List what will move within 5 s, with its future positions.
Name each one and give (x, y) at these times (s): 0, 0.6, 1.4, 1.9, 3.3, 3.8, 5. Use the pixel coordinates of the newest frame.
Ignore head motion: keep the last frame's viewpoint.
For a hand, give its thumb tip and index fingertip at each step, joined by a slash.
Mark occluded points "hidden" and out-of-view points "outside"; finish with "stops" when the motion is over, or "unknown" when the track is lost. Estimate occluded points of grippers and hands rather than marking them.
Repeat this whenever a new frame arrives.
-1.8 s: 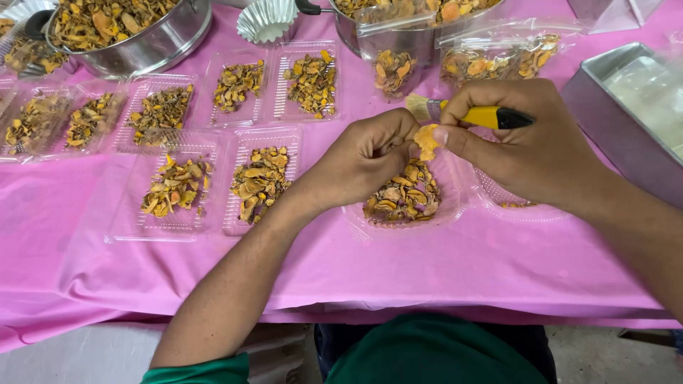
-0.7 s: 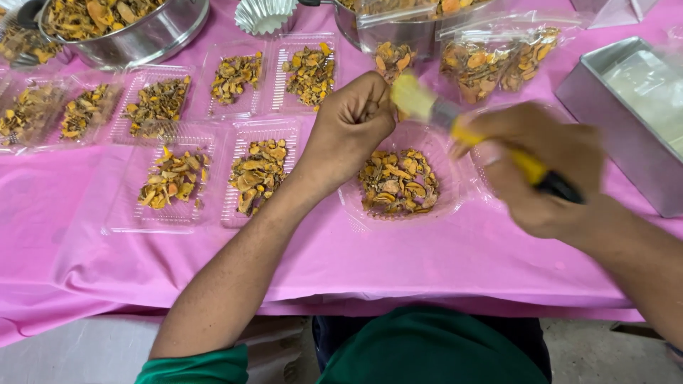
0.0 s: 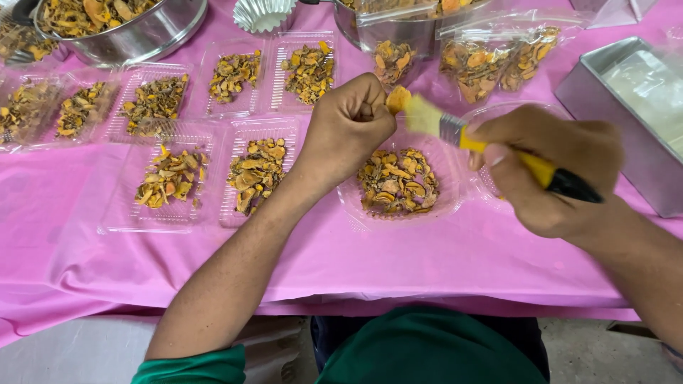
paintbrush with yellow and black handle: (491, 146) (499, 145) (455, 95) (454, 113) (486, 123) (488, 128) (486, 108)
broad lobed dried turmeric slice: (398, 100) (396, 97) (410, 114) (425, 117) (403, 111) (404, 110) (414, 104)
left hand: (387, 120)/(367, 126) (385, 115)/(363, 121) (399, 130)/(381, 136) (405, 114)/(405, 123) (389, 124)/(376, 125) (385, 125)/(378, 125) (394, 119)/(397, 124)
right hand: (495, 141)/(482, 143) (503, 126)/(491, 125) (447, 135)/(433, 108) (438, 127)/(440, 120) (489, 134)/(471, 125) (496, 136)/(478, 125) (474, 113)/(453, 103)

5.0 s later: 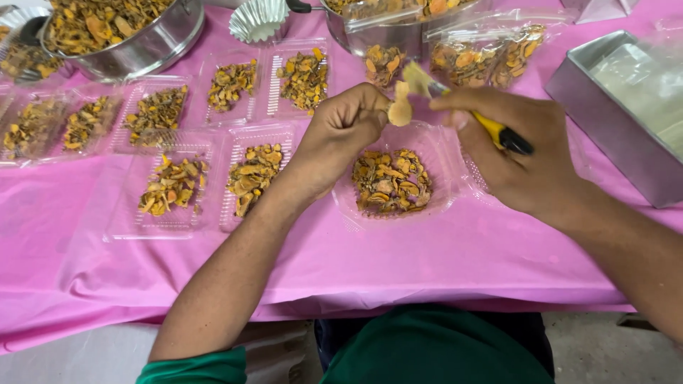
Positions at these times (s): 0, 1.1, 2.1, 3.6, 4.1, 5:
paintbrush with yellow and black handle: (470, 108) (428, 141) (461, 121) (448, 123) (467, 131) (456, 109)
thin orange dried turmeric slice: hidden hidden (410, 132) (410, 131) (406, 128) (398, 122)
left hand: (382, 122)/(384, 127) (375, 174)/(375, 185) (388, 147)/(381, 147) (392, 127)/(389, 141) (388, 128)/(378, 133) (376, 133)/(372, 137)
right hand: (458, 113)/(438, 104) (435, 160)/(409, 152) (449, 119)/(440, 127) (423, 135)/(425, 131) (473, 131)/(459, 128) (443, 112)/(432, 115)

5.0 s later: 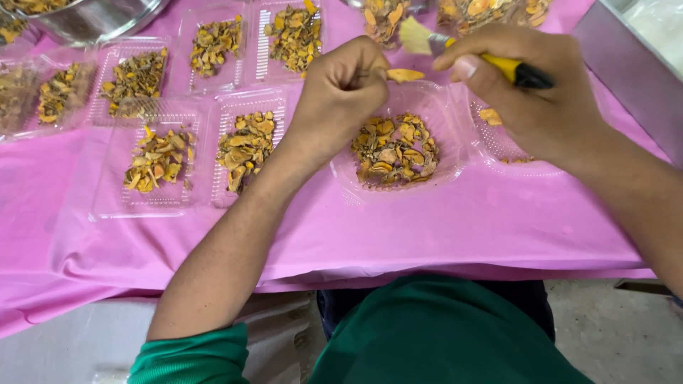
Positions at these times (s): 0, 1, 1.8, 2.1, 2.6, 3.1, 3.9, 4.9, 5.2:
paintbrush with yellow and black handle: (472, 55) (466, 79) (468, 99) (526, 60) (499, 106) (470, 142) (475, 143) (469, 82) (465, 77)
small pale dried turmeric slice: hidden hidden (427, 105) (412, 83) (394, 70) (392, 63) (401, 71) (426, 86) (418, 86)
left hand: (378, 89)/(373, 94) (388, 140)/(391, 146) (413, 113)/(402, 119) (390, 107)/(387, 103) (387, 95)/(383, 92) (388, 88)/(371, 86) (389, 92)/(375, 93) (410, 92)/(415, 109) (409, 103)/(402, 113)
right hand: (457, 60)/(443, 64) (458, 93)/(443, 93) (432, 109)/(440, 109) (560, 42)/(520, 30) (506, 89)/(484, 84) (470, 131)/(454, 125) (471, 130)/(458, 131) (432, 97)/(441, 84) (434, 108)/(441, 87)

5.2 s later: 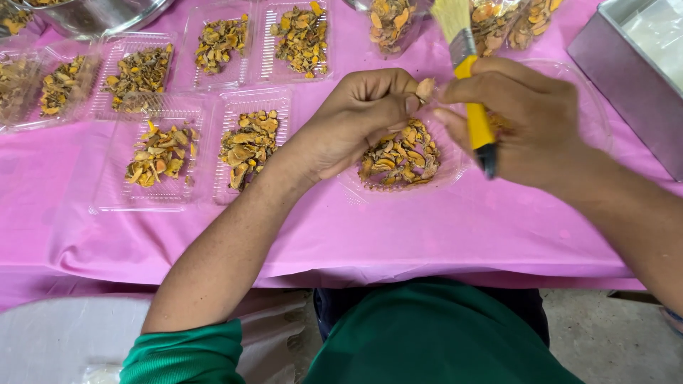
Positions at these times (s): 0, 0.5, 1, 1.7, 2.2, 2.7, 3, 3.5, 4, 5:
paintbrush with yellow and black handle: (470, 83) (541, 76) (531, 93) (544, 67) (512, 97) (483, 73) (572, 34) (448, 102) (464, 97) (470, 100)
small pale dried turmeric slice: (425, 90) (414, 79) (413, 77) (416, 90) (406, 71) (455, 90) hidden hidden hidden hidden
left hand: (416, 106)/(408, 116) (404, 99)/(388, 107) (410, 95)/(392, 106) (398, 115)/(387, 114) (403, 86)/(381, 97) (420, 116)/(423, 118) (427, 152)/(413, 149) (424, 161)/(426, 173) (429, 106)/(414, 123) (426, 115)/(399, 127)
right hand: (438, 112)/(446, 92) (541, 76)/(508, 68) (525, 102)/(490, 96) (535, 61)/(505, 54) (506, 104)/(476, 96) (454, 92)/(459, 92) (546, 35)/(588, 73) (443, 123)/(430, 125) (442, 124)/(442, 125) (440, 111)/(444, 116)

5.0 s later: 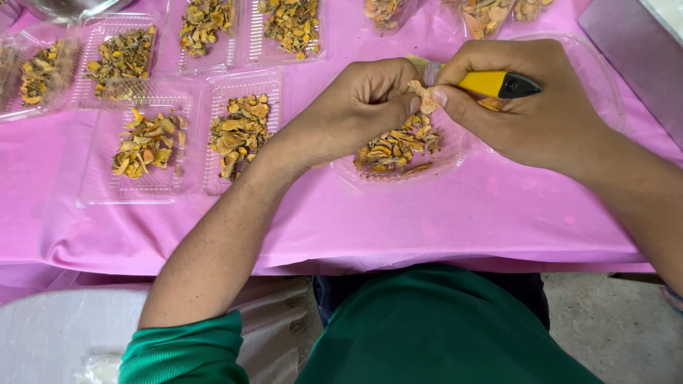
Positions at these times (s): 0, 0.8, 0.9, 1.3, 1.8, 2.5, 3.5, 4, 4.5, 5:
paintbrush with yellow and black handle: (470, 80) (542, 74) (513, 89) (493, 111) (489, 117) (475, 62) (478, 48) (532, 45) (478, 114) (538, 58)
knobbly tan dried turmeric slice: (424, 97) (403, 68) (399, 69) (390, 39) (394, 43) (422, 79) (421, 67) (399, 37) (395, 21) (393, 25)
left hand: (422, 98)/(393, 112) (402, 77)/(382, 88) (395, 83)/(392, 81) (383, 64)/(371, 69) (385, 67)/(374, 73) (421, 97)/(395, 99) (409, 86)/(397, 89) (392, 59)/(368, 65) (388, 44)/(374, 59) (390, 48)/(378, 61)
right hand: (437, 92)/(442, 98) (554, 70)/(525, 42) (507, 95)/(482, 81) (490, 104)/(474, 98) (477, 108)/(466, 103) (432, 87)/(434, 65) (469, 71)/(444, 73) (587, 46)/(537, 32) (472, 135)/(458, 96) (529, 43)/(539, 72)

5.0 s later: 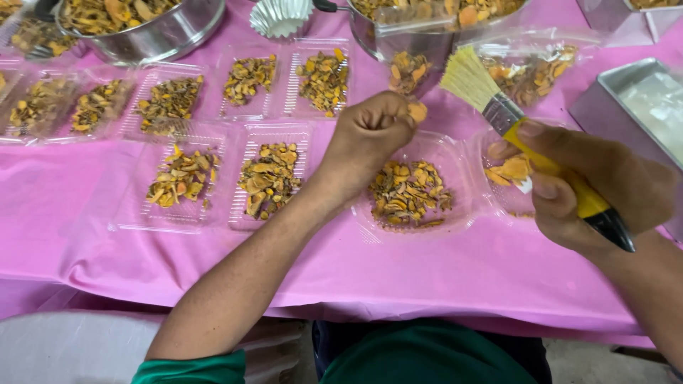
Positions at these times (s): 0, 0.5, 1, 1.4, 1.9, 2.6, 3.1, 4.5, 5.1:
paintbrush with yellow and black handle: (531, 145) (469, 129) (582, 71) (530, 91) (483, 115) (464, 116) (453, 124) (518, 137) (456, 127)
knobbly tan dried turmeric slice: (416, 111) (446, 135) (530, 118) hidden hidden hidden hidden hidden hidden
narrow brownish dried turmeric slice: hidden hidden hidden hidden hidden (443, 138) (435, 145) (406, 121) (433, 146)
left hand: (411, 126)/(403, 136) (436, 151)/(427, 158) (409, 161)/(404, 161) (390, 175)/(386, 183) (413, 151)/(411, 163) (426, 133)/(423, 146) (424, 144)/(420, 155) (399, 136)/(394, 134) (416, 154)/(410, 156)
right hand: (524, 132)/(532, 156) (451, 156)/(448, 136) (556, 99)/(555, 86) (522, 108)/(504, 111) (488, 139)/(458, 137) (445, 150)/(441, 139) (436, 156)/(427, 143) (513, 131)/(496, 135) (437, 157)/(434, 143)

